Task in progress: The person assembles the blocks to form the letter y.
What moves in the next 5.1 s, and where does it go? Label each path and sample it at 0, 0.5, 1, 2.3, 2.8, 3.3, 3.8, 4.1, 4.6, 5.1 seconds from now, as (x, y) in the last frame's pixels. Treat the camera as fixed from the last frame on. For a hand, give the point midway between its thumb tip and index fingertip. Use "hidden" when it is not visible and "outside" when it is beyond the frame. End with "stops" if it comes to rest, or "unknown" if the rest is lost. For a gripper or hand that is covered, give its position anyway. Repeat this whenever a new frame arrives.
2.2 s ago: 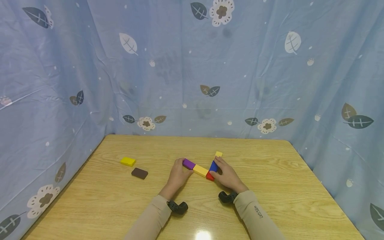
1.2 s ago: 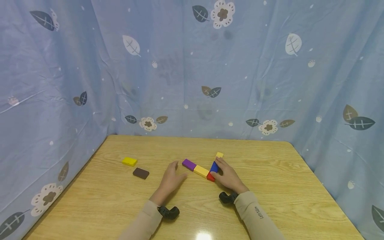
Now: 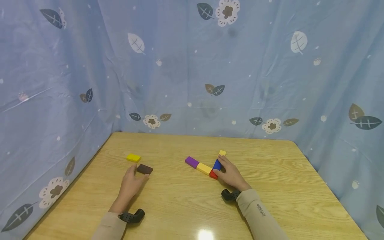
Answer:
dark brown block: (145, 169) (145, 169) (145, 169) (141, 165) (143, 162) (146, 160) (149, 160) (150, 161) (153, 160) (156, 160)
left hand: (141, 170) (143, 170) (144, 170) (139, 166) (140, 162) (145, 160) (147, 160) (149, 160) (152, 160) (154, 160)

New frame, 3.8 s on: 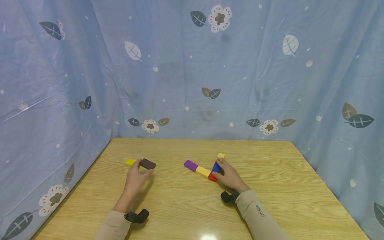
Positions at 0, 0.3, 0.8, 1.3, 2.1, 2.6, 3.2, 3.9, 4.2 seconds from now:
dark brown block: (148, 164) (149, 165) (152, 164) (154, 164) (160, 163) (164, 163) (168, 163) (174, 164) (176, 165)
left hand: (146, 164) (147, 165) (150, 164) (153, 164) (159, 163) (163, 163) unknown

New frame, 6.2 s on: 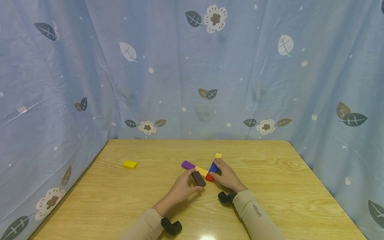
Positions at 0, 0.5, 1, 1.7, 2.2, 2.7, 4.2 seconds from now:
dark brown block: (199, 179) (204, 187) (205, 190) stops
left hand: (200, 179) (206, 187) (207, 190) (206, 189) (206, 186) (206, 186) (126, 164)

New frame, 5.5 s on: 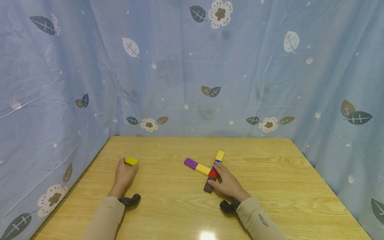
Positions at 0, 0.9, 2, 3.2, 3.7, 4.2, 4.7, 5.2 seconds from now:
left hand: (129, 161) (130, 163) (130, 164) (127, 164) (128, 162) (131, 160) (134, 159) (136, 158)

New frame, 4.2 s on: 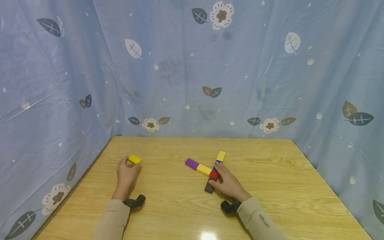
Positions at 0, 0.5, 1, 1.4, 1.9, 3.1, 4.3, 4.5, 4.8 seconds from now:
bright yellow block: (135, 159) (137, 158) (140, 157) (142, 156) (144, 156) (152, 154) (161, 155) (162, 155) (165, 156)
left hand: (132, 160) (136, 159) (138, 158) (140, 157) (143, 156) (152, 154) (160, 155) (162, 155) (164, 156)

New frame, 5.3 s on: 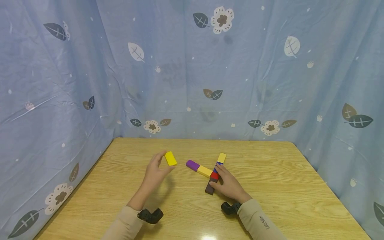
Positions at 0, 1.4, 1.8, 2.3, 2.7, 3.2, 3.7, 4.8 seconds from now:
bright yellow block: (171, 159) (191, 178) (195, 183) (201, 192) (202, 196) (203, 203) (204, 203) (206, 200)
left hand: (170, 159) (192, 177) (197, 183) (202, 192) (204, 196) (205, 202) (206, 203) (207, 199)

